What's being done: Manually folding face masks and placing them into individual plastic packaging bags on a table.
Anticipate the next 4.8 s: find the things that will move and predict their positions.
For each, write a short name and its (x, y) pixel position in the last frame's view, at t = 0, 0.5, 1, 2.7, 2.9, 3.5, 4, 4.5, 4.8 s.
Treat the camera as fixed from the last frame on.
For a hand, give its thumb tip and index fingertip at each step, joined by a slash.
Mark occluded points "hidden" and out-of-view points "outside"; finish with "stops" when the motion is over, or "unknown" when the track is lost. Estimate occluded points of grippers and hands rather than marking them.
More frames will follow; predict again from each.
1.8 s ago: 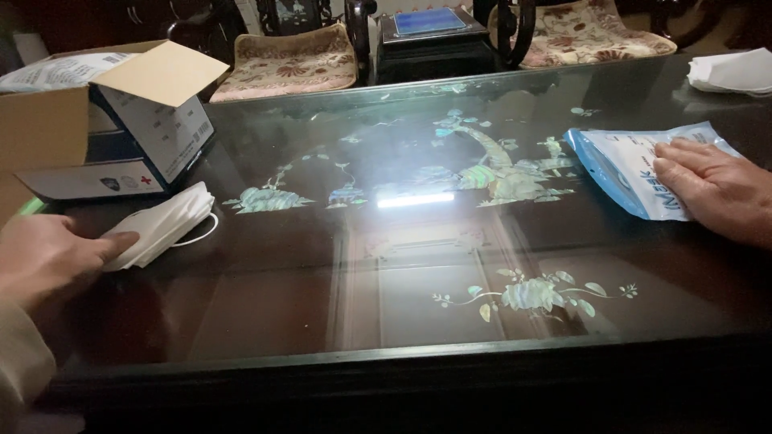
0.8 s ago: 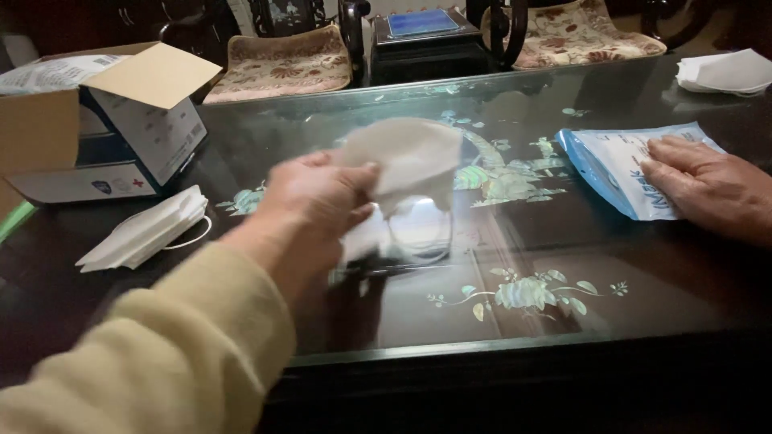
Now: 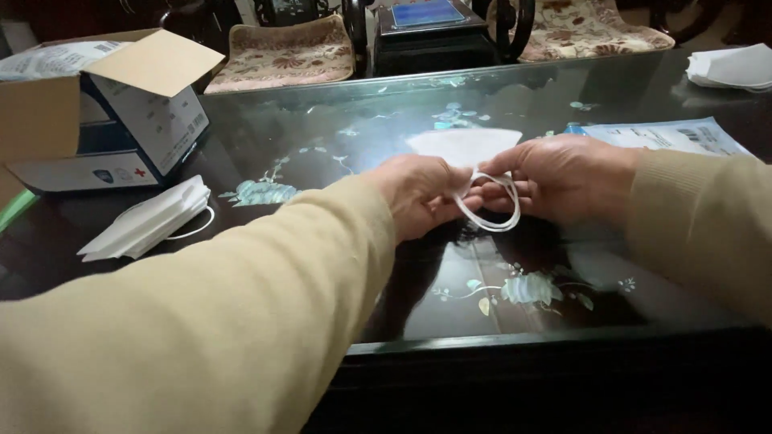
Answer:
blue and white plastic mask bag: (657, 140) (657, 140) (657, 140) (555, 191) (534, 206) (527, 204) (535, 205) (584, 177) (639, 164)
white face mask: (466, 148) (465, 142) (465, 178) (499, 184) hidden hidden hidden hidden hidden
left hand: (466, 163)/(464, 172) (455, 180)/(456, 178) (442, 168)/(447, 160) (479, 143)/(494, 164) (496, 156)/(503, 165) (437, 199)/(444, 191) (505, 195)/(466, 190) (451, 175)/(430, 172) (412, 166)/(404, 167)
right hand: (480, 170)/(483, 173) (485, 171)/(482, 171) (479, 174)/(476, 169) (500, 176)/(505, 195) (517, 152)/(520, 144) (520, 169)/(524, 146) (506, 183)/(511, 203) (572, 168)/(570, 146) (643, 152)/(644, 141)

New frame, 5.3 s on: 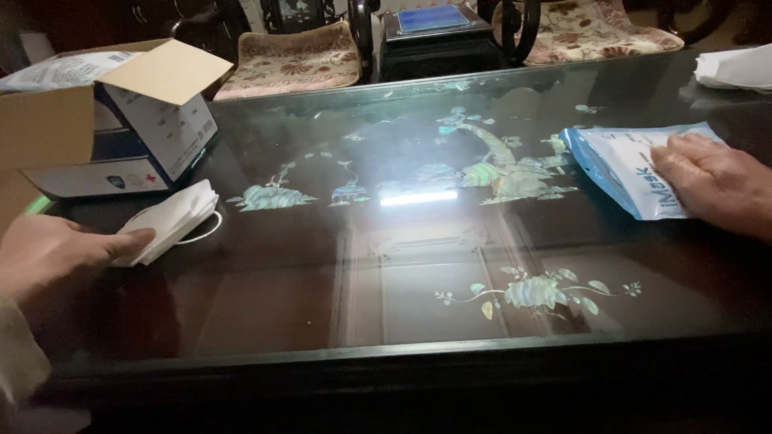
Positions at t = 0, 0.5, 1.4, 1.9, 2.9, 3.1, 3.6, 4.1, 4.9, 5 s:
blue and white plastic mask bag: (639, 169) (639, 169) (639, 169) (639, 169) (639, 169) (639, 169) (616, 162) (522, 157) (530, 188) (529, 187)
white face mask: (169, 219) (184, 152) (530, 117) (487, 132) (471, 162) (457, 171) (469, 178) (508, 177) hidden hidden
white face mask: hidden (183, 166) (491, 238) (420, 232) (250, 217) stops
left hand: (160, 233)/(128, 256) (161, 173)/(154, 165) (473, 202)/(471, 234) (353, 124)/(353, 159) (440, 168)/(459, 165) (426, 147)/(447, 152) (455, 159)/(457, 159) (497, 165)/(483, 167) (505, 165)/(501, 172) (471, 173)/(489, 180)
right hand: (652, 149)/(657, 161) (656, 145)/(687, 123) (556, 114)/(539, 117) (514, 124)/(503, 132) (480, 159)/(472, 154) (473, 167)/(477, 158) (608, 167)/(624, 173) (532, 145)/(537, 166) (524, 154)/(520, 137) (523, 158)/(519, 140)

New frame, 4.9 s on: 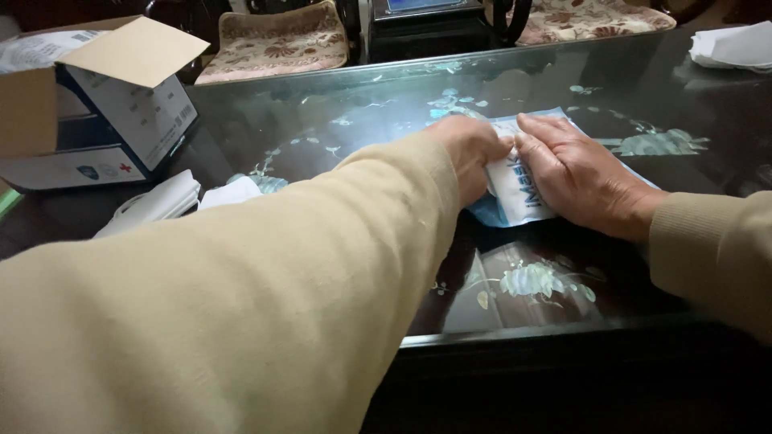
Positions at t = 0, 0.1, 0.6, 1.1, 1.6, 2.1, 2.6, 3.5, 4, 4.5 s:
blue and white plastic mask bag: (531, 171) (530, 170) (529, 174) (673, 148) (712, 130) stops
white face mask: (230, 194) (230, 194) (230, 194) (230, 194) (226, 223) (242, 223) (242, 227) (378, 71) (452, 135) (456, 142)
left hand: (499, 149)/(495, 156) (464, 158)/(483, 165) (439, 164)/(432, 167) (377, 149)/(365, 138) (246, 228)/(196, 254) (266, 212)/(256, 171) (269, 212)/(252, 195) (337, 80)/(355, 78) (434, 161)/(443, 166) (428, 151)/(441, 150)
right hand: (519, 137)/(515, 119) (518, 141)/(513, 122) (510, 159)/(509, 163) (653, 134)/(661, 121) (659, 133)/(667, 122) (662, 136)/(667, 125) (660, 136)/(668, 144) (528, 31)/(486, 115) (458, 150)/(459, 151) (473, 139)/(462, 140)

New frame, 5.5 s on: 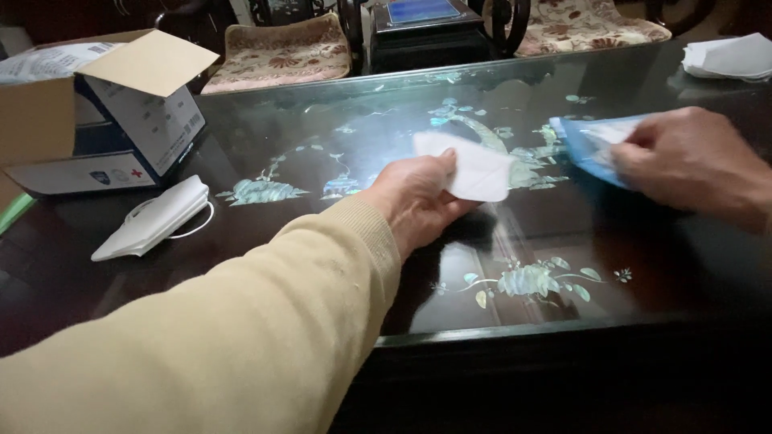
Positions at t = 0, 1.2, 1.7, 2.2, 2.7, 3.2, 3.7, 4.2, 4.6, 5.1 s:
blue and white plastic mask bag: (615, 147) (519, 190) (515, 191) (552, 176) (619, 163) (641, 129) stops
white face mask: hidden hidden hidden hidden hidden (161, 212) (290, 100) (452, 150) (451, 149) (448, 125)
left hand: (456, 153)/(462, 154) (502, 155)/(503, 161) (476, 167)/(489, 157) (459, 168)/(434, 169) (166, 206)/(137, 204) (157, 229)/(122, 229) (248, 125)/(254, 122) (442, 155)/(444, 163) (442, 159)/(447, 165) (434, 165)/(442, 162)
right hand: (611, 150)/(619, 166) (510, 151)/(511, 135) (506, 168)/(494, 149) (544, 165)/(544, 161) (620, 153)/(623, 138) (618, 153)/(622, 137) (582, 75)/(571, 85) (460, 149)/(459, 154) (449, 158)/(454, 157) (475, 152)/(469, 149)

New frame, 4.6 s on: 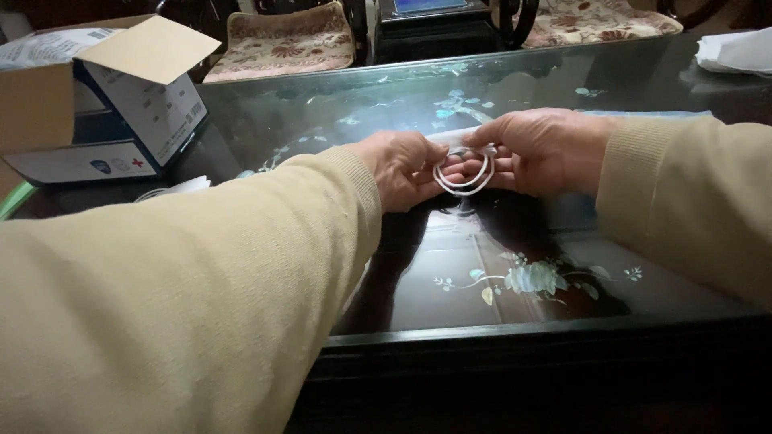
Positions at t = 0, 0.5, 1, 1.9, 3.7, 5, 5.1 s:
blue and white plastic mask bag: (654, 115) (654, 115) (654, 115) (587, 141) (529, 191) (607, 150) (607, 150)
white face mask: (456, 139) (453, 114) (446, 157) (499, 154) hidden hidden hidden
left hand: (446, 149)/(451, 155) (437, 155)/(446, 153) (419, 119)/(434, 138) (480, 144)/(488, 138) (501, 171)/(467, 170) (146, 228)/(105, 237) (146, 230)/(115, 238)
right hand: (453, 148)/(458, 147) (480, 142)/(475, 139) (469, 149)/(475, 143) (582, 132)/(592, 153) (519, 173)/(529, 183) (609, 139)/(606, 128) (609, 140)/(609, 126)

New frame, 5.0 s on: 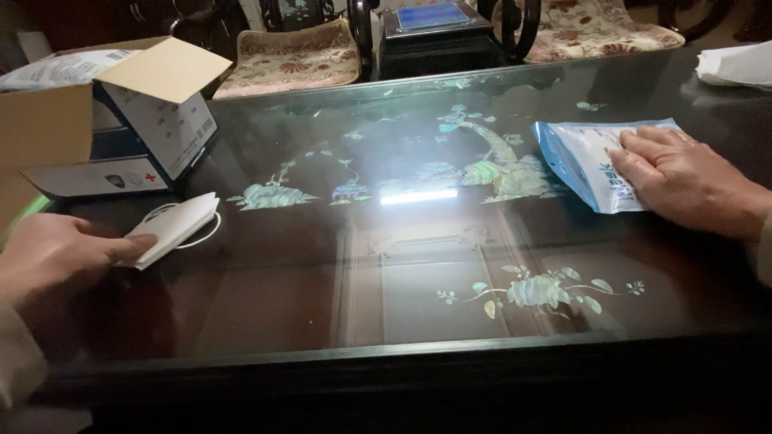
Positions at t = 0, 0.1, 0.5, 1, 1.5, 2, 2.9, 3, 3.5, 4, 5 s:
blue and white plastic mask bag: (606, 164) (606, 164) (606, 164) (606, 164) (606, 164) (606, 164) (606, 164) (606, 164) (606, 164) (583, 157) (531, 192)
white face mask: (171, 225) (171, 226) (173, 225) (175, 224) (145, 205) (413, 129) (462, 156) (462, 155) (456, 167) (463, 170) hidden
left hand: (161, 240)/(122, 249) (161, 242)/(131, 250) (164, 241)/(139, 250) (166, 242)/(142, 236) (126, 199)/(97, 201) (373, 130)/(373, 140) (443, 172)/(441, 166) (442, 168)/(443, 164) (450, 136)/(448, 152) (465, 163)/(459, 162) (468, 138)/(494, 161)
right hand: (613, 154)/(611, 142) (613, 155)/(614, 140) (613, 154)/(614, 142) (612, 154)/(617, 140) (611, 155)/(615, 158) (515, 58)/(474, 117) (485, 143)/(471, 158) (479, 147)/(469, 159) (476, 161)/(484, 153) (577, 162)/(590, 176) (534, 143)/(533, 157)

